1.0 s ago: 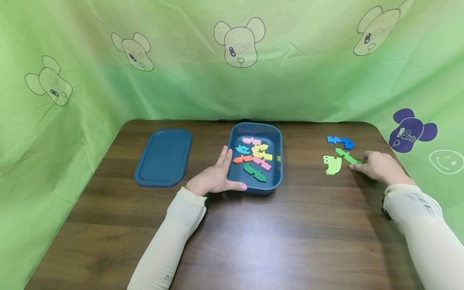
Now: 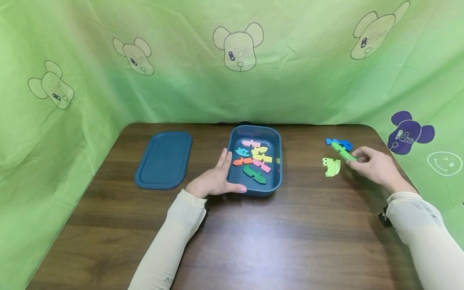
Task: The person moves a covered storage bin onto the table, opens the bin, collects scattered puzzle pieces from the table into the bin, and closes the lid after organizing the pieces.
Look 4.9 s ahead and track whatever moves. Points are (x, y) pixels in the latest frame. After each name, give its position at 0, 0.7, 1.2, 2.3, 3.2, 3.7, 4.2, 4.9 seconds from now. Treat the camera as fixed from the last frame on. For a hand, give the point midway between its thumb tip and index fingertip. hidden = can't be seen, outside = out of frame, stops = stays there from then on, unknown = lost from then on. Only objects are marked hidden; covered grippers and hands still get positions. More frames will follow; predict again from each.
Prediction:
curved green puzzle piece: (343, 151) (315, 150) (296, 152) (257, 176) (253, 185) (250, 179) stops
right hand: (361, 159) (335, 157) (316, 158) (278, 181) (275, 181) (290, 161) (341, 140) (357, 149)

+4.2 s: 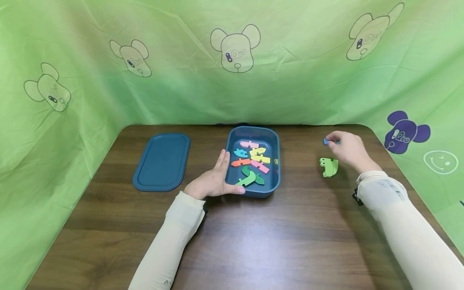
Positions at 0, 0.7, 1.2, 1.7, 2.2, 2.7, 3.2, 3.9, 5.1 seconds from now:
curved blue puzzle piece: (344, 147) (344, 148) (347, 153) (345, 153) (342, 153) (324, 144) (294, 143) (262, 153) (240, 166)
right hand: (338, 140) (355, 149) (367, 156) unknown

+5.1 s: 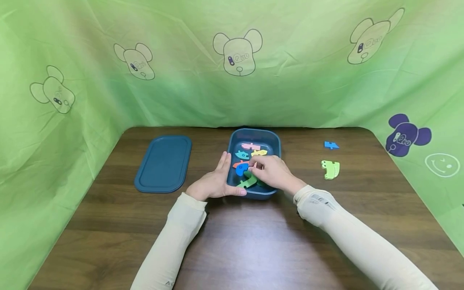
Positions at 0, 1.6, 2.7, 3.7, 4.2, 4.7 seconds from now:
small notched blue puzzle piece: (331, 145) (331, 145) (331, 147) (285, 137) (270, 139) (268, 139)
right hand: (261, 169) (351, 146) (350, 149) (305, 141) (291, 142) (287, 140)

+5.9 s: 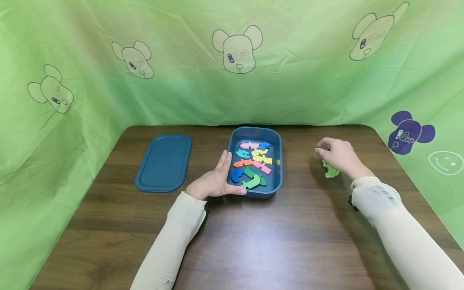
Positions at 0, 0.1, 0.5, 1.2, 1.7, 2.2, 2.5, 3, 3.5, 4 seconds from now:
lime crocodile head puzzle piece: (331, 169) (331, 169) (331, 169) (325, 168) (320, 164) (313, 155) (310, 152) (300, 147) (284, 145) (267, 149)
right hand: (328, 149) (335, 153) (353, 159) (345, 167) (342, 166) (335, 160) (332, 158) (322, 154) (307, 151) (291, 154)

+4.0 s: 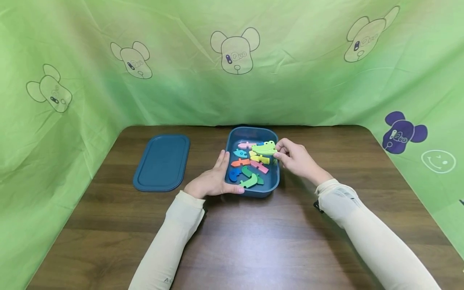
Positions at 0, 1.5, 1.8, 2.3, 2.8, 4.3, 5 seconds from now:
lime crocodile head puzzle piece: (265, 148) (254, 156) stops
blue plastic bin lid: (162, 163) (162, 163) (162, 163) (162, 163) (165, 162) (168, 158) (183, 137)
left hand: (249, 169) (248, 169) (247, 168) (207, 162) (164, 173) (162, 180) (175, 167)
right hand: (288, 153) (273, 151) (274, 151) (262, 160) (202, 195) (187, 171) (204, 158)

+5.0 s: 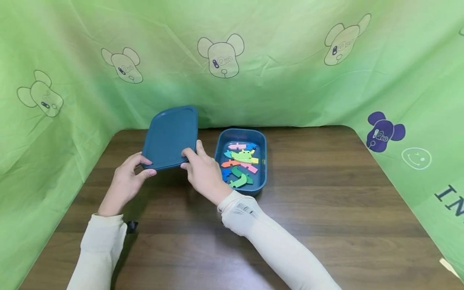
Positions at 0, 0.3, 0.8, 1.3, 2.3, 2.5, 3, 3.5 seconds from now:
blue plastic bin lid: (171, 138) (186, 139) (204, 140) (228, 147) (241, 157) (241, 158) (242, 159) hidden
left hand: (165, 168) (180, 168) (198, 170) (220, 174) (236, 186) (236, 187) (236, 183) unknown
right hand: (193, 158) (209, 160) (227, 163) (250, 171) (266, 186) stops

